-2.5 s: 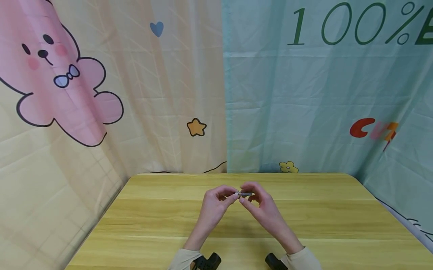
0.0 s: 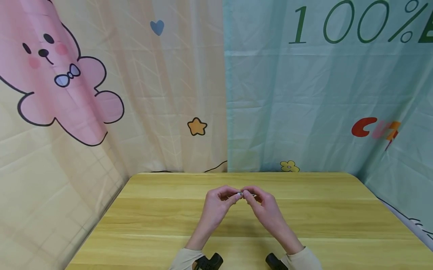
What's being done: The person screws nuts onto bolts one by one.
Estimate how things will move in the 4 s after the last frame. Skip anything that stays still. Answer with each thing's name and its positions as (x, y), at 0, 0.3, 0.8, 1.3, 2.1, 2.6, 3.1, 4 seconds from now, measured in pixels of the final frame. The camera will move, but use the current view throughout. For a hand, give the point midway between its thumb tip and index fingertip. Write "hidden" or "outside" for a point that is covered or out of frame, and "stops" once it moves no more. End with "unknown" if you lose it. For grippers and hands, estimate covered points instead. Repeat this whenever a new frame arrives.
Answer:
silver metal bolt: (244, 194) (246, 193) (245, 194) (246, 194) (240, 192) (238, 194) (233, 197) (232, 197)
silver hex nut: (242, 194) (241, 193) (241, 194) (241, 194) (236, 192) (234, 194) (230, 198) (230, 197)
left hand: (240, 195) (239, 195) (240, 196) (239, 196) (235, 194) (232, 195) (228, 200) (228, 198)

